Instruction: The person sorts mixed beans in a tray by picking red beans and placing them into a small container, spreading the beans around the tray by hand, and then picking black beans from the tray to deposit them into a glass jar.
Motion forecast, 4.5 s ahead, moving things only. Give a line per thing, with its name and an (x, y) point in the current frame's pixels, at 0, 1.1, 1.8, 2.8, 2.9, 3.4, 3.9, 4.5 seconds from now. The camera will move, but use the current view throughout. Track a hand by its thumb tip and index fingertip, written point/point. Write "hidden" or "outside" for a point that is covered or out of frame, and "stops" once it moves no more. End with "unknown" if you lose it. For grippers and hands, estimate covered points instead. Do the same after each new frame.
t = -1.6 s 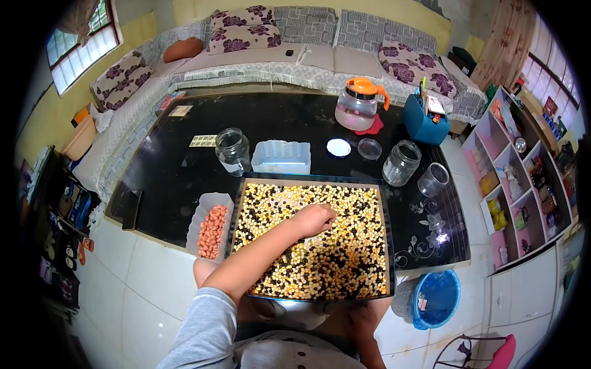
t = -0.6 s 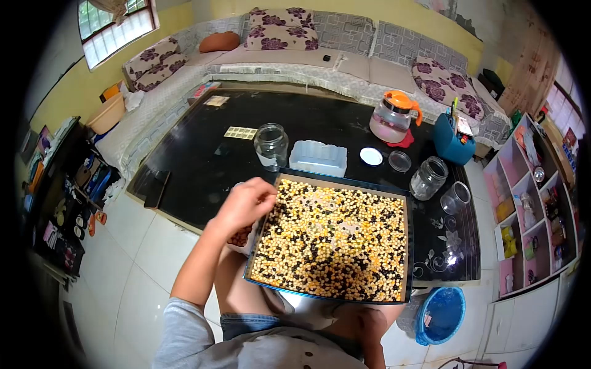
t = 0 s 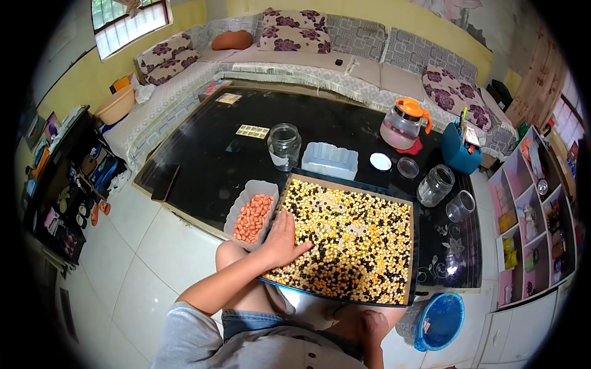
left hand: (309, 244)/(287, 212) (358, 225)/(357, 204) (379, 277)/(392, 258) (399, 251)/(403, 237) (389, 269)/(396, 257) (391, 272)/(401, 252) (373, 224)/(371, 200) (371, 248)/(374, 225)

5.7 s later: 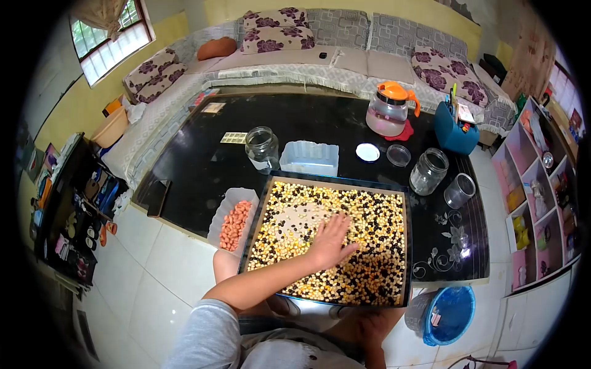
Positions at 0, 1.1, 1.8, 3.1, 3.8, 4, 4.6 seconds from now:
left hand: (358, 246)/(345, 215) (360, 251)/(370, 225) (342, 261)/(360, 240) (332, 261)/(346, 238) (331, 268)/(334, 264) (322, 266)/(320, 260) (227, 222)/(225, 215)

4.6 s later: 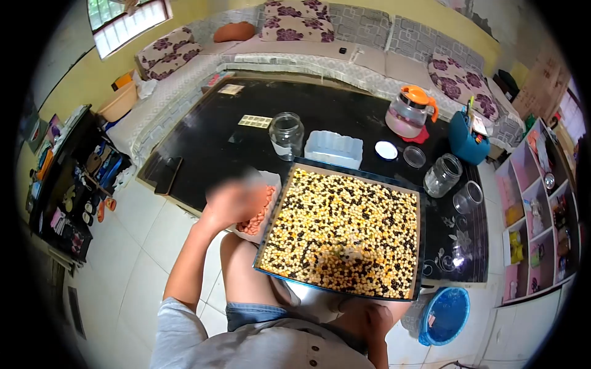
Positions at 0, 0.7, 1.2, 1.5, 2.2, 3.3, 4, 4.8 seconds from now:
left hand: (250, 205)/(248, 197) (334, 262)/(340, 255) (308, 223)/(309, 218) (264, 210)/(265, 202) (276, 252)/(278, 245) (230, 220)/(231, 213) (221, 222)/(223, 215) (231, 225)/(231, 216)
right hand: (364, 313)/(367, 310) (365, 312)/(368, 309) (365, 313)/(366, 310) (367, 314)/(368, 311) (371, 317)/(371, 314) (351, 243)/(347, 214) (310, 240)/(310, 215) (343, 220)/(349, 194)

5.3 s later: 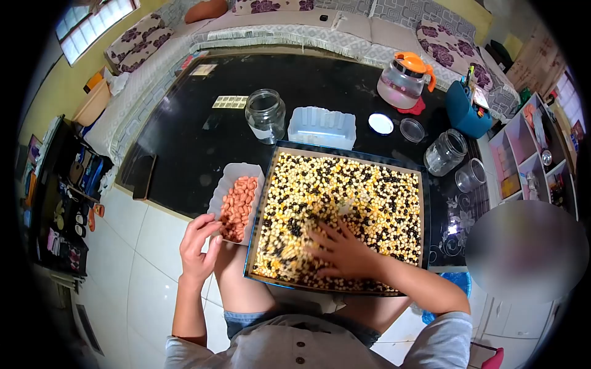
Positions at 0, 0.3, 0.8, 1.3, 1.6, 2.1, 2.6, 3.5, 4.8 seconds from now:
left hand: (219, 236)/(217, 224) (222, 233)/(220, 222) (221, 233)/(219, 221) (218, 234)/(217, 222) (219, 234)/(218, 223) (225, 237)/(224, 227) (228, 236)/(228, 226) (228, 237)/(227, 226) (353, 288)/(373, 273)
right hand: (317, 274)/(305, 245) (333, 217)/(330, 186) (312, 253)/(305, 234) (274, 229)/(275, 202) (323, 247)/(313, 222) (352, 194)/(371, 173) (351, 211)/(357, 185) (289, 191)/(295, 167) (407, 215)/(404, 201)

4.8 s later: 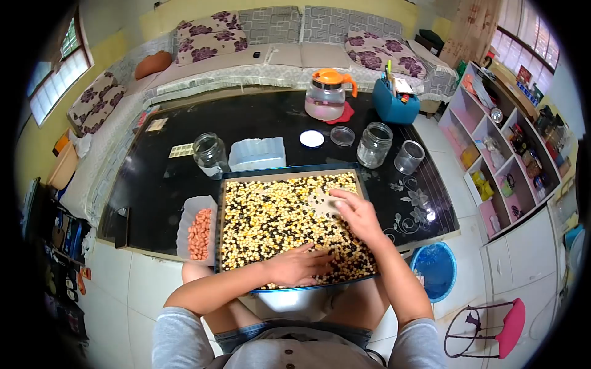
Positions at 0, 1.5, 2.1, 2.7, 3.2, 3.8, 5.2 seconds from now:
translucent plastic container of red beans: (198, 231) (198, 231) (198, 231) (197, 232) (191, 234) (222, 161) (321, 150)
left hand: (315, 282)/(330, 266) (323, 259)/(326, 236) (232, 247)/(234, 236) (197, 266)/(198, 258) (179, 268)/(177, 263) (182, 188)/(178, 183) (290, 154)/(295, 154)
right hand: (337, 204)/(333, 194) (386, 214)/(384, 209) (348, 205)/(346, 200) (218, 198)/(218, 193) (203, 205)/(206, 203) (264, 131)/(266, 129) (350, 148)/(353, 148)

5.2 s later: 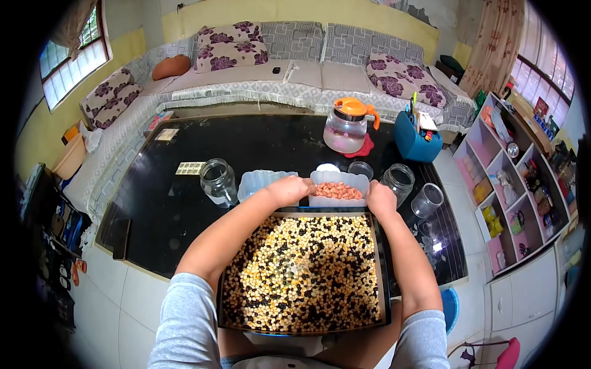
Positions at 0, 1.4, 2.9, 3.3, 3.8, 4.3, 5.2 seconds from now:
clear glass jar with a white label: (219, 183) (219, 183) (219, 183) (219, 183) (219, 183) (222, 182) (191, 244)
left hand: (304, 193)/(310, 193) (242, 299)/(242, 293) (243, 299)/(243, 294) (244, 301)/(245, 295) (224, 252)/(223, 241) (227, 184)/(206, 157) (199, 254)/(173, 220)
right hand: (369, 190)/(372, 189) (306, 298)/(301, 289) (303, 295)/(297, 290) (302, 292)/(296, 287) (288, 284)/(285, 281) (290, 279)/(282, 273) (284, 282)/(279, 277)

